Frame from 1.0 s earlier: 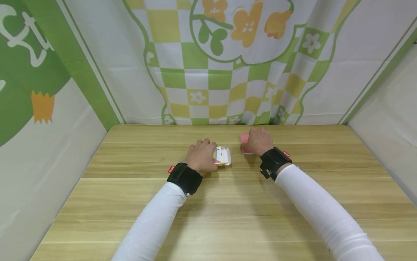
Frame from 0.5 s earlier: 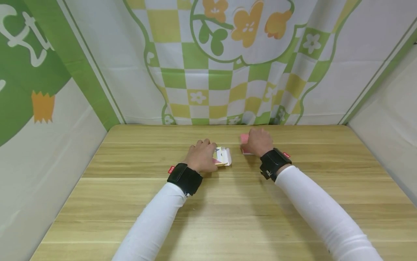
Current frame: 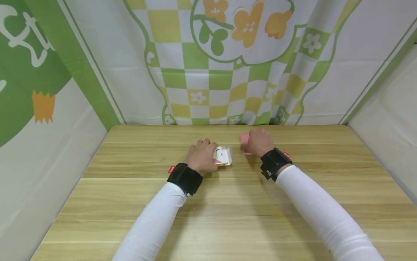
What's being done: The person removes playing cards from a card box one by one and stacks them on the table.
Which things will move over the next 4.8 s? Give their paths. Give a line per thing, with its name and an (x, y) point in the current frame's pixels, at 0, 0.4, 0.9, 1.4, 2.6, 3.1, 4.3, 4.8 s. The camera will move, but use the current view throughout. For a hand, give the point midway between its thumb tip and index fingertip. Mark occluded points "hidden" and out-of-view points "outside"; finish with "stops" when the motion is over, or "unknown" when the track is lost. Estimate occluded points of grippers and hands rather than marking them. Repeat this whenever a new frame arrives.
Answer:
pink-backed playing card: hidden hidden hidden hidden (234, 153) (234, 154) (246, 140) (245, 138)
right hand: (240, 145) (241, 145) (241, 144) (232, 144) (234, 155) (226, 156) (241, 144) (240, 145)

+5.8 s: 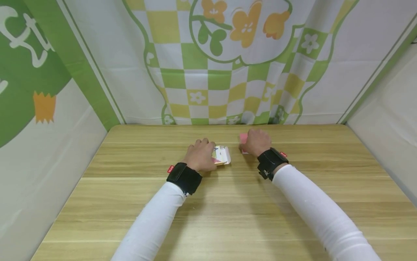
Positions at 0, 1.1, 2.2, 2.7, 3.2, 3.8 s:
left hand: (208, 156) (207, 157) (215, 152) stops
right hand: (239, 145) (239, 146) (224, 151) (226, 154) (234, 149) (228, 155)

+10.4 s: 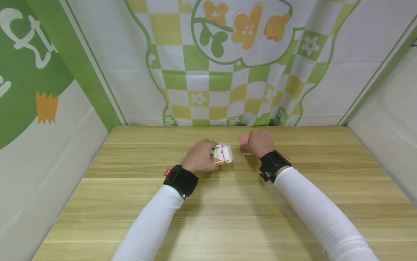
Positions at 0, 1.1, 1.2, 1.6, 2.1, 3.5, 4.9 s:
pink-backed playing card: hidden hidden hidden (230, 151) (234, 153) (248, 138) (246, 139)
right hand: (240, 146) (221, 152) (221, 154) (222, 154) (235, 153) (242, 142) (240, 145)

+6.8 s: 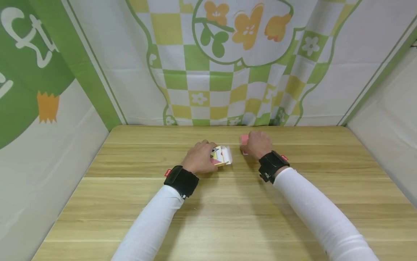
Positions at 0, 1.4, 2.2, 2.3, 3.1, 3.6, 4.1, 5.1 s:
pink-backed playing card: hidden hidden (235, 152) (237, 152) (243, 146) (248, 137) (247, 137) (245, 140)
right hand: (240, 146) (220, 151) (232, 155) (236, 154) (240, 148) (243, 142) (242, 142) (241, 145)

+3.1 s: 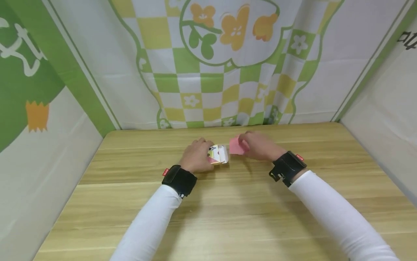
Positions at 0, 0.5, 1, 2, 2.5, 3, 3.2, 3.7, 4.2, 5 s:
pink-backed playing card: (237, 146) (241, 137) (240, 138) stops

